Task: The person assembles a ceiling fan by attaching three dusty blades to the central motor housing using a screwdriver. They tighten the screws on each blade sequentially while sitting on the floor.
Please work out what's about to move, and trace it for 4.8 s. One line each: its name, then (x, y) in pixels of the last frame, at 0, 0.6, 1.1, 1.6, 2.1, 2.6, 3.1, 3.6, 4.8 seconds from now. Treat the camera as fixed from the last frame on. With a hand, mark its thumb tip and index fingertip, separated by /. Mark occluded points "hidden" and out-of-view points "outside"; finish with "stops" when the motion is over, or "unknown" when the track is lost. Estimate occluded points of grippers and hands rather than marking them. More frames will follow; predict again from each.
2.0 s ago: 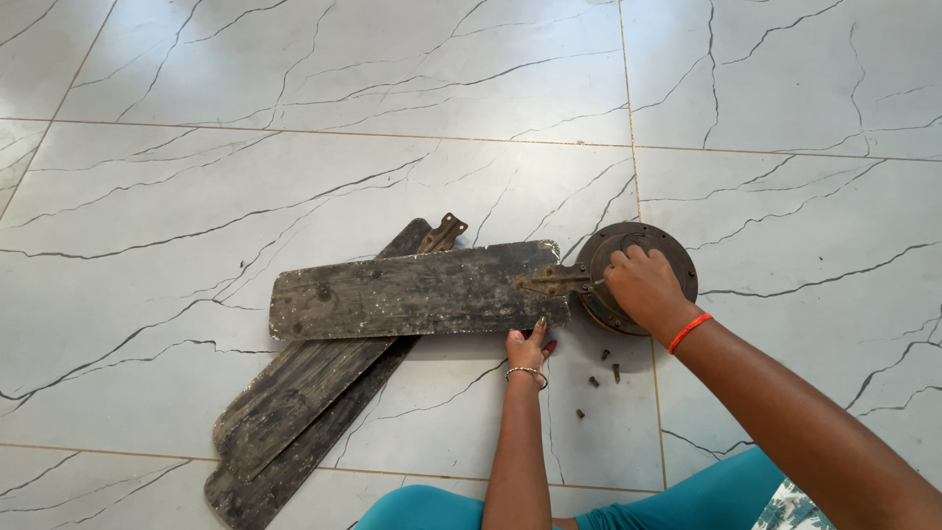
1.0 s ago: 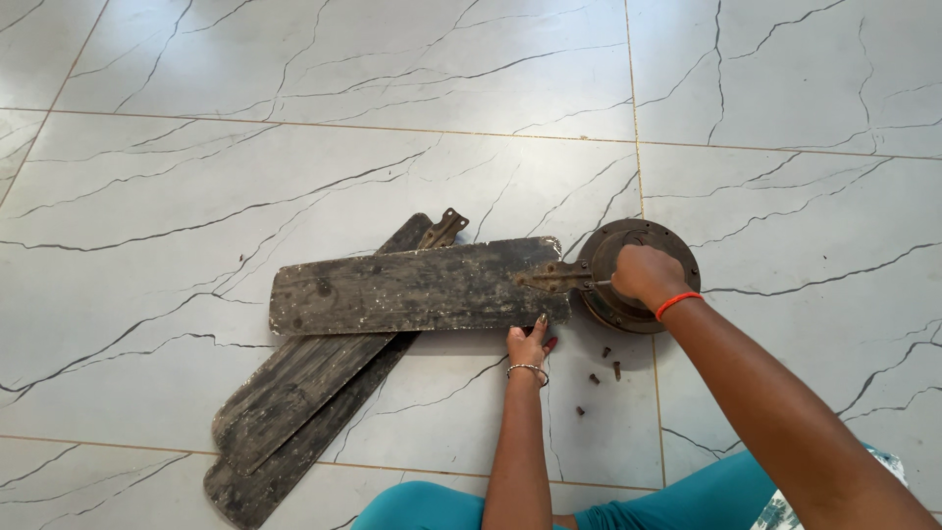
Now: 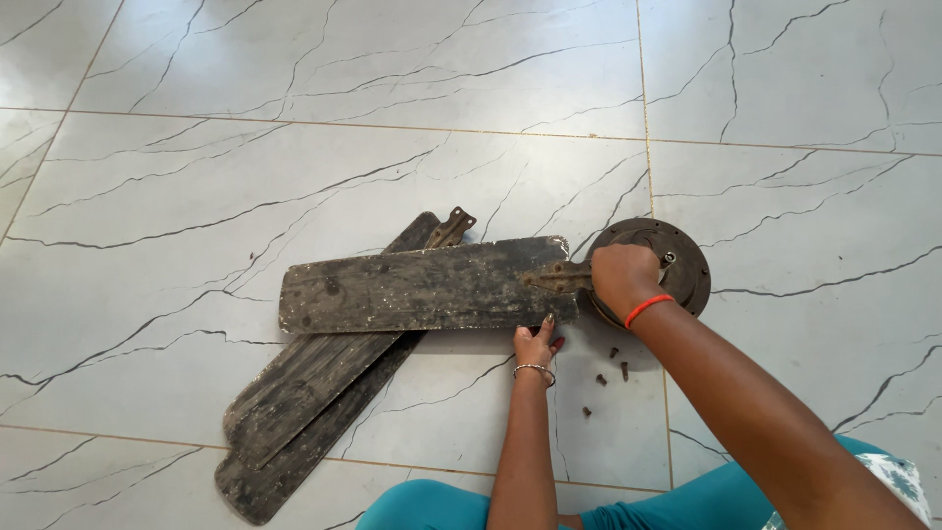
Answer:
right hand: (611, 274)/(612, 279) (625, 277)/(635, 282) (635, 286)/(633, 293) (625, 283)/(630, 289) (633, 284)/(632, 289) (629, 281)/(628, 279) (614, 278)/(614, 281) (601, 274)/(604, 276) (611, 265)/(612, 269)

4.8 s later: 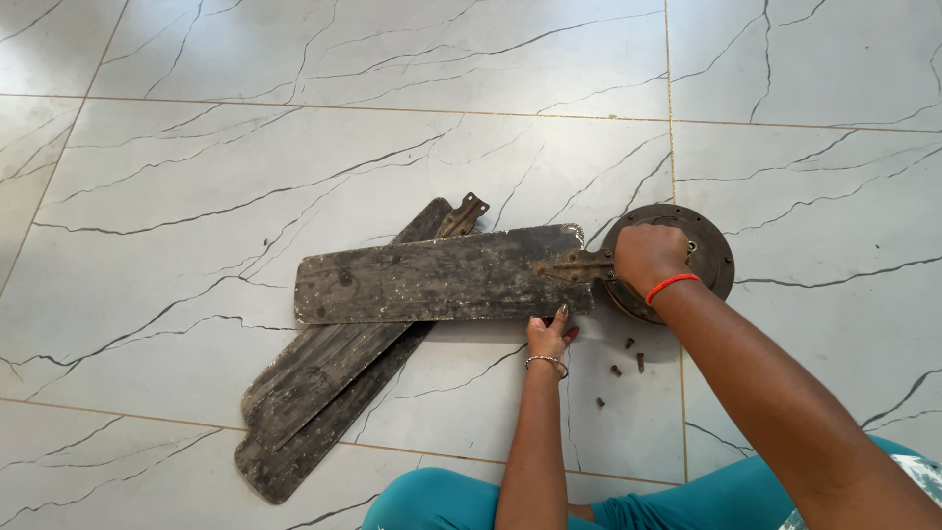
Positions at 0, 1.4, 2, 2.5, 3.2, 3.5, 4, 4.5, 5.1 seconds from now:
small screwdriver: hidden hidden (626, 289) (693, 294) (670, 302) (684, 300) (667, 305) (713, 298) (548, 289)
dusty speckled fan blade: (443, 278) (440, 279) (483, 274) (483, 274) (470, 222) (561, 143) (662, 116) stops
round fan motor housing: (668, 262) (668, 262) (668, 262) (668, 262) (642, 285) (648, 289) (644, 292) (639, 286) (637, 285)
left hand: (564, 307)/(554, 316) (559, 306)/(550, 317) (553, 320)/(528, 303) (595, 342)/(556, 309) (602, 329)/(549, 293) (608, 341)/(555, 304) (606, 335)/(546, 304) (590, 327)/(545, 293) (461, 285)/(450, 278)
right hand: (634, 257)/(636, 261) (625, 268)/(626, 274) (632, 298)/(642, 301) (673, 299)/(661, 299) (645, 312)/(644, 310) (665, 303)/(659, 305) (647, 320)/(650, 301) (691, 303)/(690, 311) (533, 297)/(526, 312)

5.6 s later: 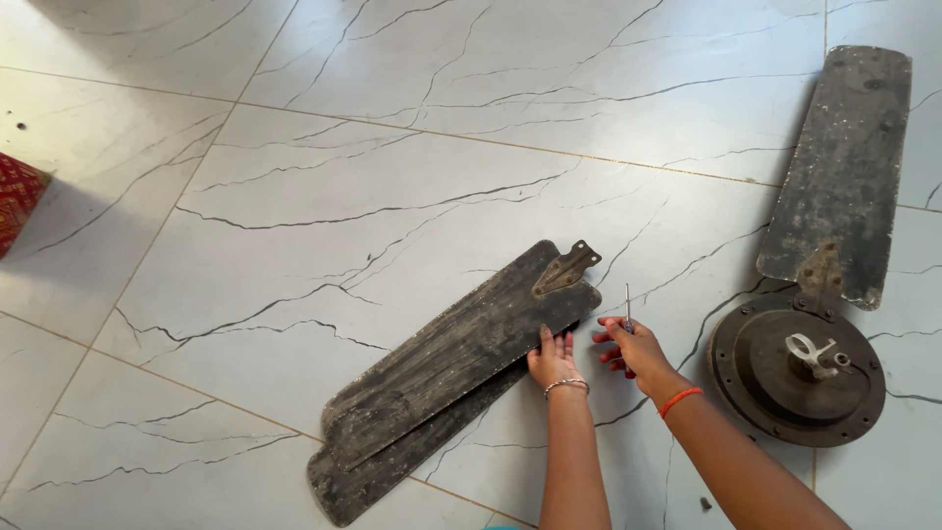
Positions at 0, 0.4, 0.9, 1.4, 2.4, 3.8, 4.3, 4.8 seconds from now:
small screwdriver: (629, 314) (657, 313) (739, 328) (879, 355) (747, 369) (720, 368) (719, 369) (754, 406)
dusty speckled fan blade: (842, 177) (842, 177) (842, 177) (842, 177) (867, 166) (922, 186) stops
dusty streaked fan blade: (459, 350) (484, 356) (568, 460) (567, 439) (542, 374) (541, 340) (539, 338) (539, 332)
left hand: (543, 330)/(545, 336) (564, 333)/(561, 337) (622, 368)/(623, 369) (631, 382)/(631, 388) (597, 381)/(595, 377) (594, 370)/(592, 370) (607, 365)/(592, 373) (606, 364)/(590, 371)
right hand: (609, 320)/(599, 324) (638, 317)/(629, 311) (711, 348)/(705, 331) (840, 363)/(832, 354) (748, 383)/(751, 343) (749, 381)/(715, 343) (738, 381)/(715, 342) (758, 420)/(750, 401)

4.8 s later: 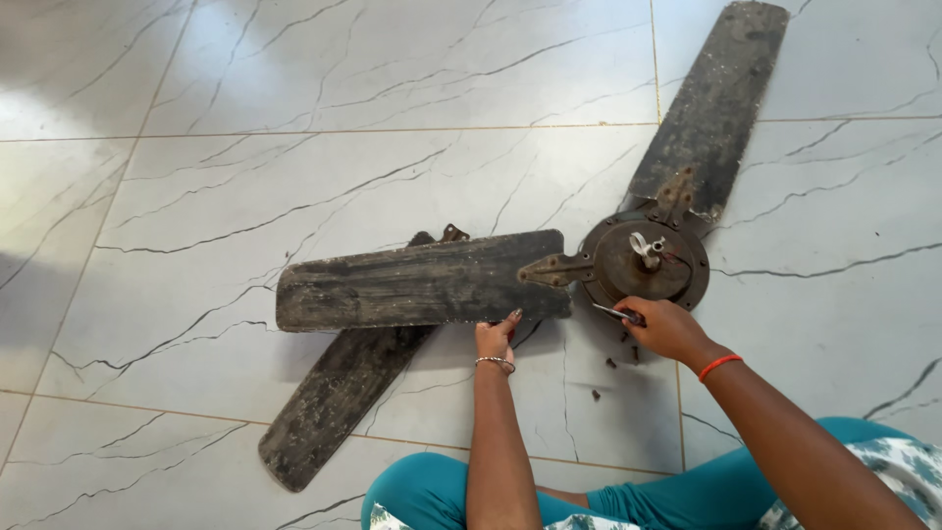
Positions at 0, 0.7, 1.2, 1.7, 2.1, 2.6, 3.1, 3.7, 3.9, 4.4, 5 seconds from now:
small screwdriver: (621, 314) (596, 363) (597, 247) (597, 240) (595, 242) (595, 243) (591, 242) (591, 243) (597, 241) (613, 247) (616, 247)
dusty streaked fan blade: (424, 283) (426, 288) (429, 289) (432, 292) (434, 291) (436, 292) (438, 292) (439, 292) (439, 291) (445, 288) (448, 286)
left hand: (518, 311)/(505, 320) (522, 315)/(514, 316) (524, 319)/(513, 311) (523, 320)/(511, 320) (525, 320)/(511, 321) (526, 320)/(509, 321) (526, 321)/(509, 324) (529, 321)/(515, 320) (530, 320)/(515, 321) (540, 313)/(524, 313) (543, 312)/(525, 314)
right hand: (624, 323)/(619, 311) (607, 369)/(608, 363) (590, 258)/(595, 251) (590, 256)/(592, 250) (590, 258)/(593, 253) (589, 260)/(594, 256) (584, 257)/(596, 253) (587, 256)/(599, 254) (585, 262)/(601, 249) (636, 251)/(623, 244) (643, 245)/(631, 244)

